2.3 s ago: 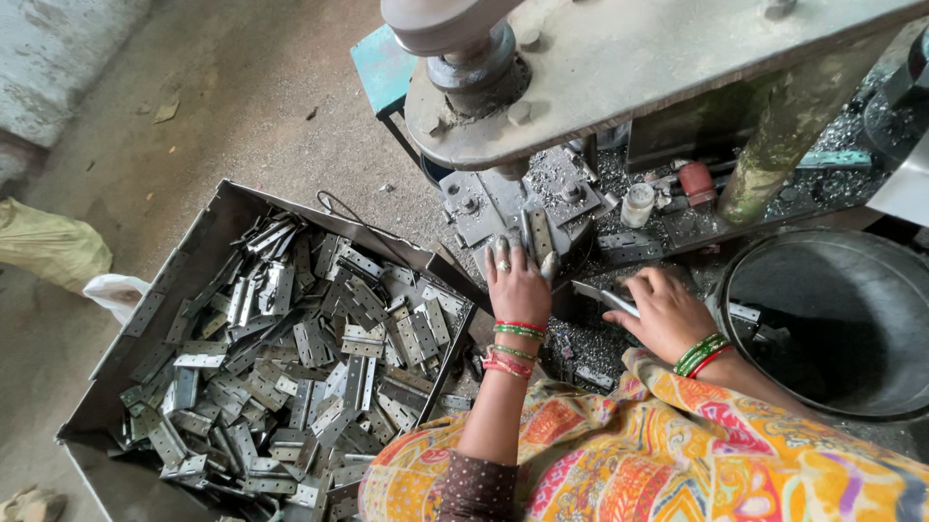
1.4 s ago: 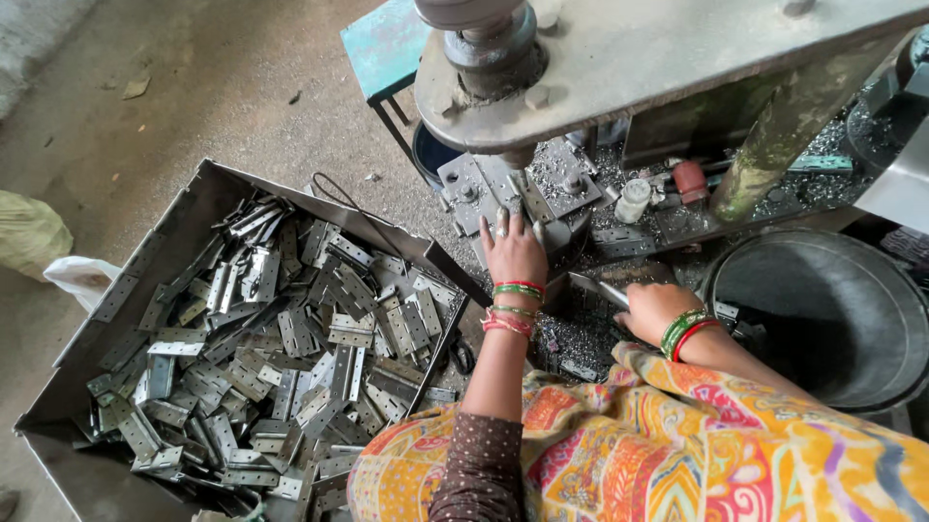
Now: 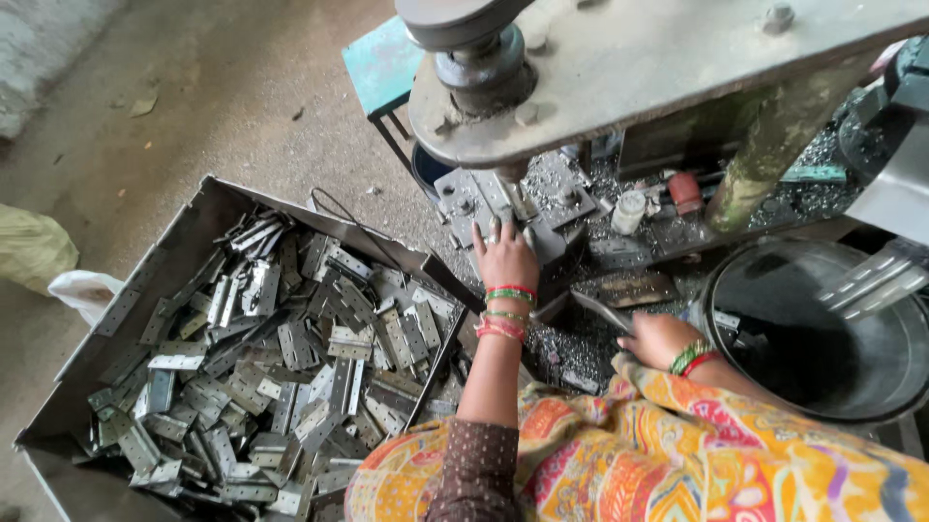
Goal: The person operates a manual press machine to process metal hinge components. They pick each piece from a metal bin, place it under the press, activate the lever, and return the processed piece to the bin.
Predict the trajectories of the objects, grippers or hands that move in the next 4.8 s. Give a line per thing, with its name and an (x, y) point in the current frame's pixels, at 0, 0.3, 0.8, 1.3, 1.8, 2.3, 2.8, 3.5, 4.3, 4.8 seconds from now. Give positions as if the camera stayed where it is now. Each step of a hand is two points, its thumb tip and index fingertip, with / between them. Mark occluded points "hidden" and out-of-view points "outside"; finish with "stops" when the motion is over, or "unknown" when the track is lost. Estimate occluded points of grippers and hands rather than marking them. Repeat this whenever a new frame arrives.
metal press lever handle: (604, 312) (608, 312) (616, 296) (613, 294) (603, 295) (591, 292) (607, 311) (605, 302) (601, 298) (596, 286)
steel hinge: (502, 200) (482, 183) (491, 185) (491, 185) (491, 185) (491, 185) (491, 185) hidden hidden hidden
steel hinge: hidden hidden hidden (390, 377) (502, 237) (525, 233) (516, 212) (497, 185) (492, 181) (529, 218)
left hand: (527, 231)/(520, 229) (514, 215)/(509, 210) (400, 355)/(387, 330) (386, 371)/(393, 362) (500, 262)/(481, 229) (555, 265)/(530, 251) (543, 234)/(521, 232) (524, 232)/(518, 230) (513, 216)/(508, 218) (540, 263)/(545, 237)
right hand: (617, 337)/(639, 329) (622, 336)/(649, 331) (621, 313)/(641, 295) (619, 309)/(636, 295) (610, 312)/(627, 299) (607, 321)/(627, 303) (622, 336)/(641, 328) (620, 339)/(640, 332) (618, 331)/(638, 320) (607, 290)/(633, 268)

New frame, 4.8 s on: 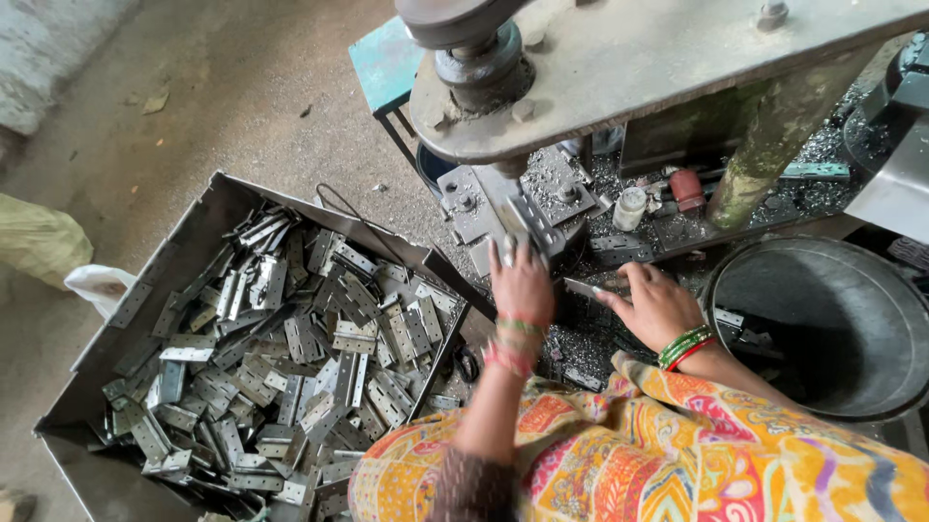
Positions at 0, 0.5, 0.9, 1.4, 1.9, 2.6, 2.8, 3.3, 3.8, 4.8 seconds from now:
metal press lever handle: (592, 291) (596, 296) (594, 297) (590, 300) (597, 303) (608, 324) (599, 312) (600, 308) (620, 312) (615, 292)
steel hinge: (528, 223) (527, 254) (507, 242) (532, 250) (520, 218) (513, 214) (505, 212) (501, 194) (502, 179) (502, 179)
left hand: (539, 267)/(544, 242) (515, 257)/(500, 249) (523, 257)/(508, 238) (560, 269)/(530, 255) (533, 233)/(513, 223) (532, 231)/(515, 229) (522, 235)/(525, 225) (526, 229)/(515, 228) (509, 251)/(500, 237) (411, 350)/(398, 309)
right hand: (603, 295)/(629, 275) (605, 292)/(632, 267) (607, 295)/(630, 269) (606, 299)/(628, 275) (607, 320)/(630, 293) (618, 346)/(637, 333) (614, 337)/(635, 326) (618, 335)/(638, 323) (630, 340)/(654, 328) (625, 319)/(653, 308)

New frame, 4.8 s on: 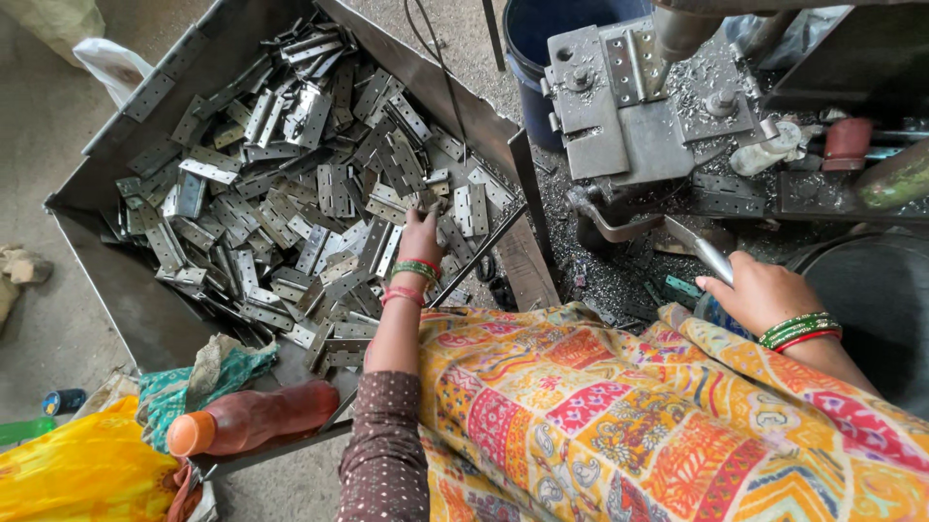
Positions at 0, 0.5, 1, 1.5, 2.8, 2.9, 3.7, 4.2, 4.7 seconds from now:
metal press lever handle: (701, 248) (701, 252) (694, 250) (689, 253) (680, 261) (684, 243) (680, 275) (713, 250) (703, 253)
steel hinge: (438, 220) (442, 222) (440, 264) (666, 151) (638, 100) (631, 87) (629, 86) (687, 188) (612, 153)
left hand: (443, 247)/(440, 200) (441, 244)/(453, 207) (435, 261)/(443, 251) (671, 188)/(666, 167) (633, 146)/(623, 144) (631, 139)/(623, 138) (625, 128)/(614, 130) (653, 223)/(654, 213) (610, 184)/(602, 136)
right hand: (703, 280)/(739, 277) (704, 281)/(737, 280) (697, 283)/(726, 277) (691, 288)/(717, 280) (686, 295)/(712, 285) (686, 284)/(715, 279) (681, 304)/(703, 299) (718, 251)/(765, 227) (721, 255)/(768, 229)

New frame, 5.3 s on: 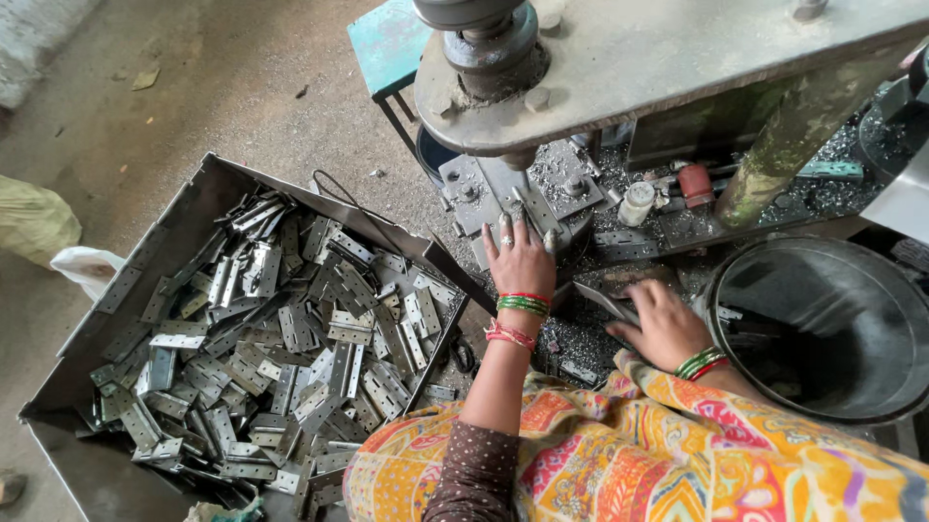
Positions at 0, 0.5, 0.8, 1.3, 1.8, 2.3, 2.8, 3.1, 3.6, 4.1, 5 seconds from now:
metal press lever handle: (605, 302) (604, 298) (606, 311) (609, 309) (619, 306) (625, 299) (612, 302) (612, 304) (608, 300) (610, 296) (615, 308)
steel hinge: (530, 213) (521, 202) (520, 197) (507, 186) (508, 177) (508, 177) (508, 177) (508, 177) (508, 177) hidden hidden
steel hinge: hidden hidden hidden hidden hidden (405, 345) (426, 259) (516, 237) (535, 222) (527, 206) (514, 183)
left hand: (548, 234)/(527, 226) (545, 228)/(528, 227) (536, 232)/(525, 225) (529, 228)/(522, 222) (530, 249)/(521, 229) (421, 347)/(418, 347) (440, 269)/(432, 256) (531, 266)/(494, 238) (558, 241)/(534, 243) (550, 228)/(532, 222) (535, 231)/(525, 226)
right hand: (614, 330)/(633, 295) (621, 332)/(633, 305) (620, 340)/(641, 325) (622, 341)/(642, 328) (634, 342)/(658, 336) (633, 329)/(664, 322) (625, 331)/(648, 322) (624, 336)/(646, 320) (619, 329)/(645, 317) (625, 328)/(650, 314) (630, 347)/(644, 333)

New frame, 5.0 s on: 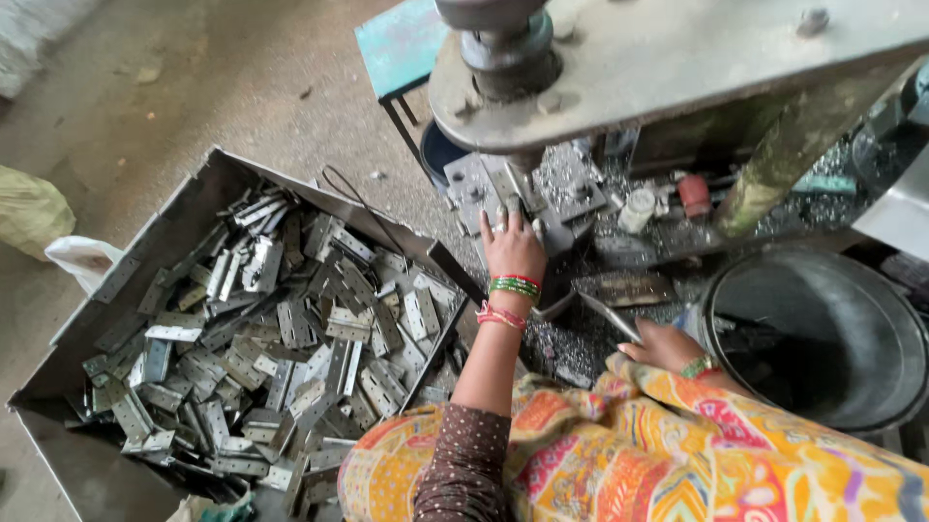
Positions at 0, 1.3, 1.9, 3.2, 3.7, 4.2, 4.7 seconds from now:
steel hinge: (517, 190) (536, 220) (539, 245) (539, 219) (536, 226) (525, 206) (516, 198)
left hand: (536, 238)/(527, 233) (553, 263)/(548, 246) (541, 252)/(539, 231) (556, 249)/(536, 244) (550, 245)/(533, 241) (539, 234)/(532, 235) (539, 244)/(529, 245)
right hand: (625, 356)/(639, 343) (620, 314)/(641, 297) (623, 307)/(651, 280) (619, 319)/(642, 296) (622, 356)/(639, 329) (622, 345)/(642, 335) (621, 354)/(641, 342)

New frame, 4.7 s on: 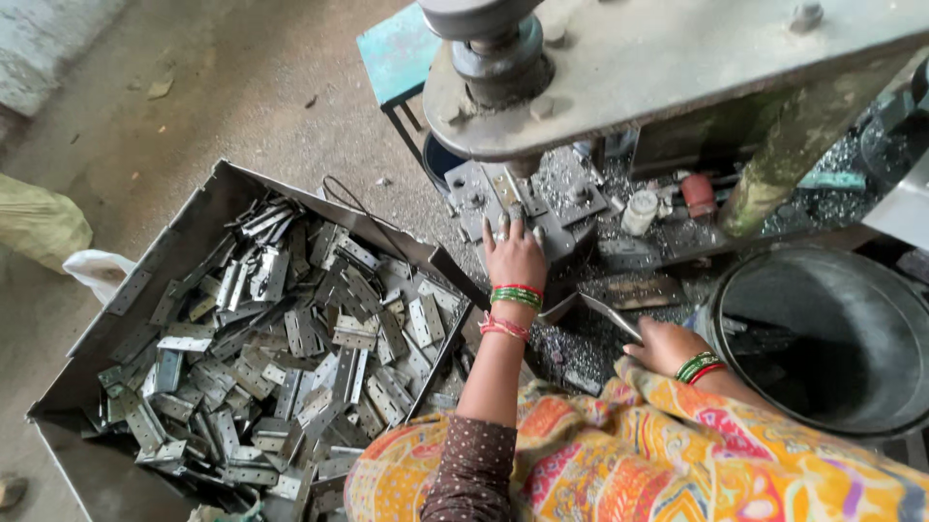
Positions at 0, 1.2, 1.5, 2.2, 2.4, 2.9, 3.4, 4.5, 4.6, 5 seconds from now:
metal press lever handle: (611, 316) (624, 297) (622, 292) (609, 297) (610, 299) (620, 322) (620, 316) (619, 323) (616, 312) (618, 288)
steel hinge: (425, 318) (438, 298) (429, 329) (539, 225) (543, 223) (533, 219) (525, 198) (512, 191) (509, 181) (569, 254)
left hand: (537, 235)/(528, 237) (436, 328)/(432, 284) (424, 332)/(413, 310) (560, 260)/(563, 237) (561, 250)/(542, 240) (548, 247)/(534, 242) (538, 229)/(530, 223) (528, 216)/(523, 217) (528, 219)/(523, 222) (562, 285)/(559, 269)
right hand: (625, 343)/(645, 331) (638, 327)/(666, 321) (636, 323)/(663, 316) (622, 328)/(643, 317) (621, 329)/(646, 317) (635, 349)/(653, 336) (632, 341)/(652, 334) (629, 344)/(646, 333) (624, 336)/(640, 327) (619, 288)/(648, 262)

